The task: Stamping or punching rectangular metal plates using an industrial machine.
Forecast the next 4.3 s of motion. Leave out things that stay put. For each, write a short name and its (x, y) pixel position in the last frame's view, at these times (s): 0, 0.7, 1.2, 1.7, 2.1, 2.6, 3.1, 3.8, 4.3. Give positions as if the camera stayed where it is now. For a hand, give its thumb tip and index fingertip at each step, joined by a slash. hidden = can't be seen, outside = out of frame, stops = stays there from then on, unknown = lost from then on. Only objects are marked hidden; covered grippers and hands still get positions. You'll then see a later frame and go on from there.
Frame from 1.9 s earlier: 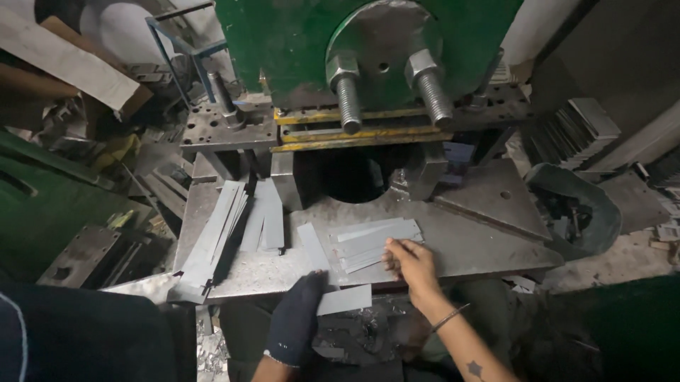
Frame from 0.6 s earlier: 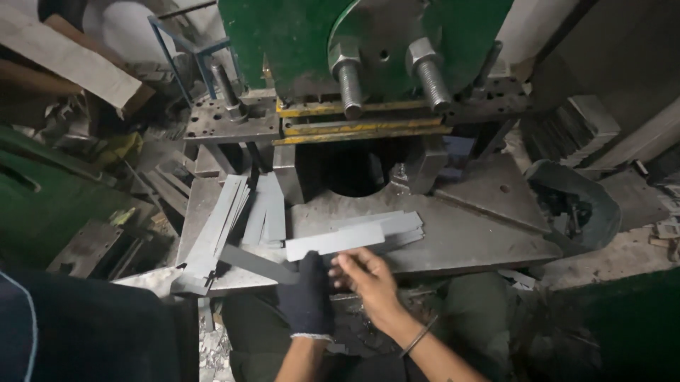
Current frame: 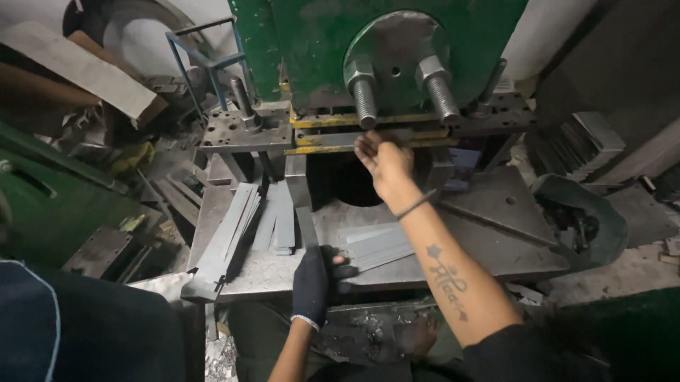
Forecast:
grey rectangular metal plate: (345, 139) (366, 138) (364, 138) (363, 136) (363, 135) (365, 136) (375, 177) (390, 238) (387, 239)
grey rectangular metal plate: (308, 236) (311, 236) (311, 238) (310, 235) (313, 236) (309, 238) (319, 242) (321, 246) (359, 242)
left hand: (311, 246)/(335, 250) (316, 249)/(334, 253) (318, 250)/(338, 255) (318, 250)/(334, 253) (322, 252)/(337, 255) (318, 254)/(329, 256) (318, 254)/(329, 255) (317, 262)/(322, 247) (336, 263)/(341, 255)
right hand: (377, 146)/(373, 137) (383, 144)/(379, 145) (386, 147)/(380, 146) (388, 148)/(385, 147) (373, 141)/(374, 142) (382, 139)/(382, 143) (380, 142)/(383, 142) (394, 248)/(390, 248) (358, 253)/(359, 256)

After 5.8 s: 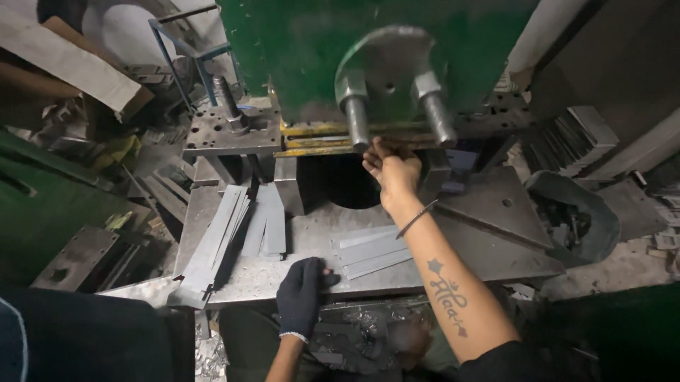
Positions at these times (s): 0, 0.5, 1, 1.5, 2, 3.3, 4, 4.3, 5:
grey rectangular metal plate: hidden (357, 152) (379, 262) stops
bunch of grey metal plates: hidden hidden (262, 222) (262, 219) (261, 254) (305, 249) (311, 261) (297, 270) (288, 278)
grey rectangular metal plate: hidden hidden hidden hidden hidden hidden hidden (335, 282) (356, 141)
left hand: (312, 264)/(320, 264) (312, 266)/(319, 267) (298, 240)/(261, 224) (273, 244)/(266, 241) (272, 290)/(248, 275) (324, 294)/(297, 266) (327, 283)/(335, 278) (327, 295)/(327, 284) (311, 268)/(314, 262)
right hand: (378, 144)/(380, 143) (386, 156)/(382, 152) (393, 257)/(392, 263) (393, 260)/(389, 263) (395, 261)/(391, 265) (295, 269)/(300, 252) (327, 256)/(322, 247) (341, 271)/(340, 255) (371, 152)/(372, 146)

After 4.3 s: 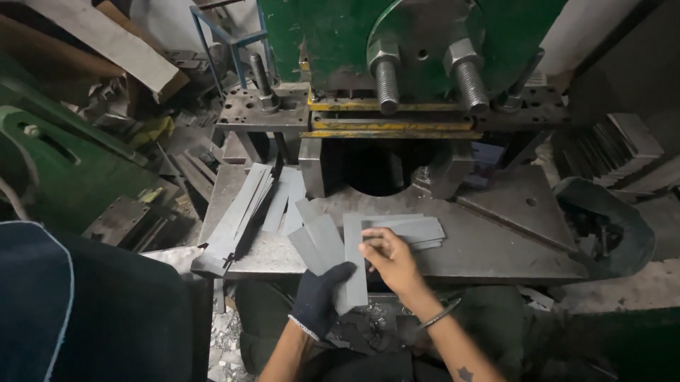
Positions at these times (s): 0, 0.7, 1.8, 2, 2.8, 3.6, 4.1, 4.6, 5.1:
grey rectangular metal plate: (355, 259) (386, 124) (391, 119) (392, 139) (394, 223) stops
grey rectangular metal plate: hidden hidden hidden hidden (334, 240) (387, 123) (389, 121) (389, 121) (391, 172)
left hand: (346, 271)/(346, 262) (333, 244)/(336, 240) (317, 235)/(329, 236) (321, 247)/(327, 234) (334, 246)/(330, 244) stops
right hand: (361, 251)/(361, 235) (399, 137)/(400, 132) (405, 127)/(408, 125) (403, 129)/(408, 126) (398, 233)/(397, 243) (399, 137)/(397, 133) (401, 128)/(400, 127) stops

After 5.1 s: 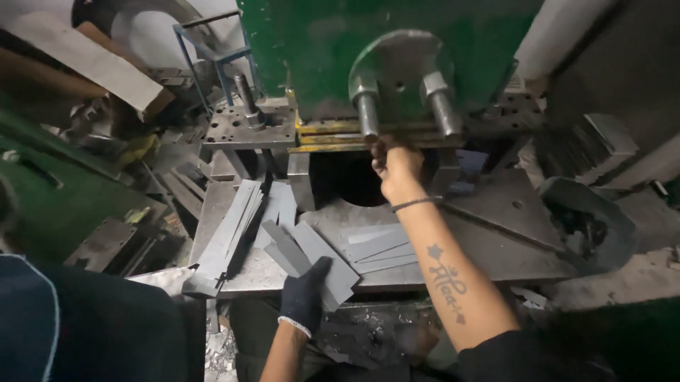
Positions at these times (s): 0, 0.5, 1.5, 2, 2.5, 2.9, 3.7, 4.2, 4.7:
grey rectangular metal plate: (377, 186) (381, 236) (381, 236) (381, 236) (381, 236) (381, 236) hidden hidden hidden
grey rectangular metal plate: (325, 260) (326, 259) (371, 132) (372, 134) (373, 134) (375, 135) (379, 238) stops
grey rectangular metal plate: hidden hidden hidden hidden hidden hidden (330, 269) (377, 152) (370, 133)
right hand: (388, 142)/(384, 139) (391, 246)/(389, 255) (383, 151)/(379, 140) (384, 139)/(382, 142) (385, 143)/(384, 139) (392, 149)/(385, 140) (337, 270)/(339, 258) (385, 163)/(394, 166) (387, 142)/(392, 140)

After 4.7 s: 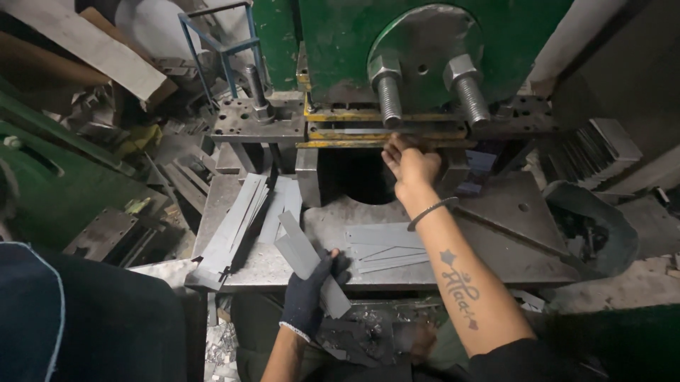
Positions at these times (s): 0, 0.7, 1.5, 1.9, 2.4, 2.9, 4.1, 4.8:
grey rectangular metal plate: (380, 131) (383, 180) (385, 238) (385, 238) (385, 238) (385, 238) (385, 238) hidden
grey rectangular metal plate: hidden hidden hidden (337, 270) (377, 212) (376, 135) hidden (386, 237)
left hand: (328, 261)/(332, 252) (323, 267)/(327, 250) (327, 265)/(325, 262) stops
right hand: (397, 140)/(402, 138) (397, 145)/(403, 138) (388, 248)/(385, 255) (344, 269)/(341, 266) (381, 221)/(380, 217) (385, 140)/(384, 140) (397, 141)/(399, 137) (388, 244)/(386, 251)

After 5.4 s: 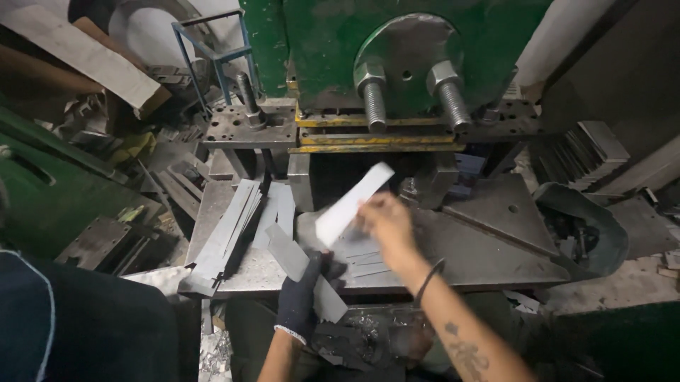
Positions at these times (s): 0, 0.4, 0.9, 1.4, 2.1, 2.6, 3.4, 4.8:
grey rectangular metal plate: (354, 204) (371, 136) (374, 133) (379, 178) (386, 239) (382, 237) (382, 237) hidden
grey rectangular metal plate: hidden hidden hidden hidden hidden (337, 268) (375, 137) (386, 232)
left hand: (316, 258)/(322, 255) (321, 258)/(327, 255) (319, 259)/(328, 257) (319, 256)/(328, 254) (318, 269)/(324, 261) (325, 268)/(324, 269) (326, 264)/(329, 262) (323, 267)/(322, 271)
right hand: (363, 207)/(365, 203) (382, 143)/(383, 143) (391, 141)/(389, 143) (391, 150)/(396, 141) (395, 249)/(392, 250) (343, 263)/(341, 261) (390, 144)/(391, 142) (393, 239)/(392, 238)

